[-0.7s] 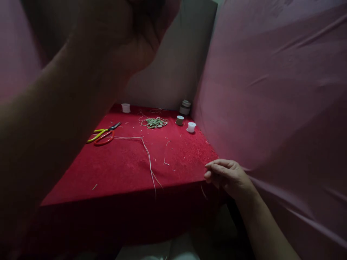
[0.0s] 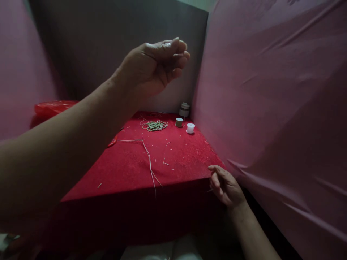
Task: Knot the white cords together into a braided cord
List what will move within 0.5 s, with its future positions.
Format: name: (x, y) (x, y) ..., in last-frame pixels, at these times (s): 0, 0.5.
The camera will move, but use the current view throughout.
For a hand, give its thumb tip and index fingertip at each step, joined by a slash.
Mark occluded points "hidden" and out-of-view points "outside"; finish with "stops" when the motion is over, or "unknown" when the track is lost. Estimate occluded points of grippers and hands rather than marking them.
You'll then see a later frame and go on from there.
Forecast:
thin tan cord: (195, 112) (205, 82)
left hand: (179, 47)/(182, 47) (203, 29)/(212, 27)
right hand: (215, 170)/(208, 169) (185, 166)/(180, 151)

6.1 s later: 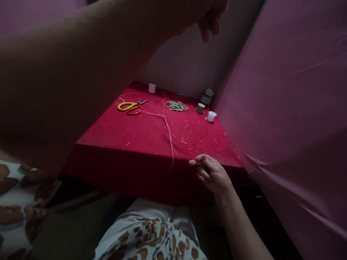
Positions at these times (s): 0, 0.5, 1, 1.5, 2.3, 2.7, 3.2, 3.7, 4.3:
thin tan cord: (208, 108) (201, 115) (201, 149) (193, 144) (195, 151) (196, 154) (196, 156) (195, 157) hidden
right hand: (202, 157)/(198, 160) (207, 173)/(203, 180) (212, 185)/(207, 190) (216, 184)/(209, 188) (224, 186)/(217, 191) (227, 188)/(222, 195) (226, 190)/(221, 197) (221, 192)/(216, 199) (220, 174)/(215, 168)

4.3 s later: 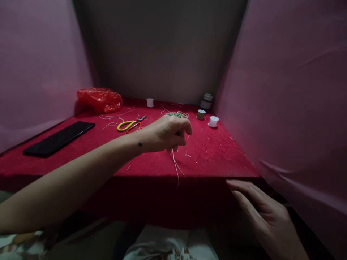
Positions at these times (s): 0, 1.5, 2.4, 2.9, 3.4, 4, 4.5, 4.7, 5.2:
thin tan cord: hidden (189, 145) (185, 140) (183, 139) (190, 138) (194, 142) stops
left hand: (184, 142)/(189, 138) (163, 136)/(168, 135) (160, 135)/(164, 137) (162, 134)/(160, 138) (157, 134)/(154, 137) (156, 134)/(156, 139) stops
right hand: (235, 194)/(228, 184) (172, 134)/(175, 134) (165, 133)/(169, 133) (164, 133)/(169, 133) (174, 132)/(176, 133) (174, 133)/(179, 135) (177, 130)/(178, 133) (177, 129)/(175, 130) (171, 129)/(174, 133)

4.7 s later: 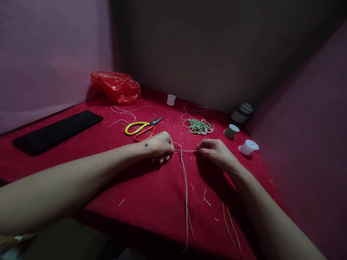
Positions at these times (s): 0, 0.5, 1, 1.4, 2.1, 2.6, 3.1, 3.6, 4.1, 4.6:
thin tan cord: (222, 184) (221, 186) (221, 187) (221, 187) (224, 197) (224, 199) (225, 202) (225, 204) (210, 151) (213, 158)
left hand: (173, 152)/(170, 159) (172, 153)/(171, 160) (174, 153)/(170, 159) (175, 154)/(172, 159) (184, 150)/(179, 155) (183, 152)/(188, 153) (186, 152)/(188, 149) (187, 153)/(186, 159) (185, 155)/(183, 160) (184, 155)/(182, 161)
right hand: (199, 151)/(197, 151) (192, 148)/(194, 153) (194, 151)/(195, 154) (193, 152)/(194, 154) (193, 152)/(194, 156) (193, 153)/(193, 157) (194, 154)/(192, 157) (190, 153)/(189, 157) (213, 150)/(215, 152) (229, 144)/(232, 148)

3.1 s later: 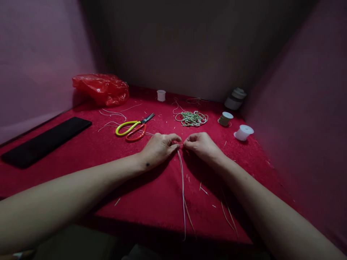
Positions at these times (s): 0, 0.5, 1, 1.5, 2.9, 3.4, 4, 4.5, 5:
thin tan cord: (221, 189) (221, 191) (203, 141) (206, 148) (212, 146) (190, 144) (212, 149) (220, 147) (220, 145)
left hand: (179, 145)/(181, 142) (180, 146)/(180, 152) (178, 148)/(177, 154) (177, 149)/(175, 155) stops
right hand: (187, 146)/(186, 149) (183, 146)/(183, 150) (205, 139)/(208, 142) (220, 131)/(224, 135) (181, 148)/(180, 150) (195, 141)/(200, 143) (262, 123)/(257, 120) (185, 150)/(185, 145) (179, 147)/(180, 145)

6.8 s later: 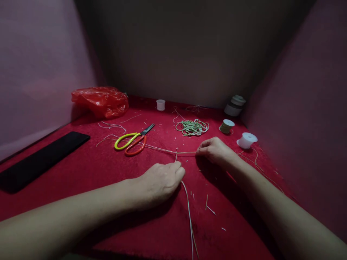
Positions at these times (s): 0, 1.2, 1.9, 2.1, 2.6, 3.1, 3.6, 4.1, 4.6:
thin tan cord: (240, 153) (239, 154) (239, 155) (242, 156) (241, 156) (241, 155) (219, 148) (211, 154) (221, 148)
doubled white cord: (177, 165) (173, 169) (171, 168) (172, 169) (176, 172) (177, 176) stops
left hand: (175, 179)/(176, 181) (177, 158)/(170, 158) (176, 156)/(171, 159) (177, 157)/(172, 159) (185, 160)/(183, 158) (190, 161)/(185, 162) (190, 162)/(186, 164) (189, 162)/(186, 164) (186, 160)/(186, 161)
right hand: (197, 153)/(199, 156) (196, 159)/(199, 160) (199, 158)/(200, 159) (199, 159)/(203, 160) (197, 162)/(202, 163) (197, 158)/(200, 160) (227, 144)/(228, 146) (234, 131)/(227, 128) (192, 163)/(195, 169)

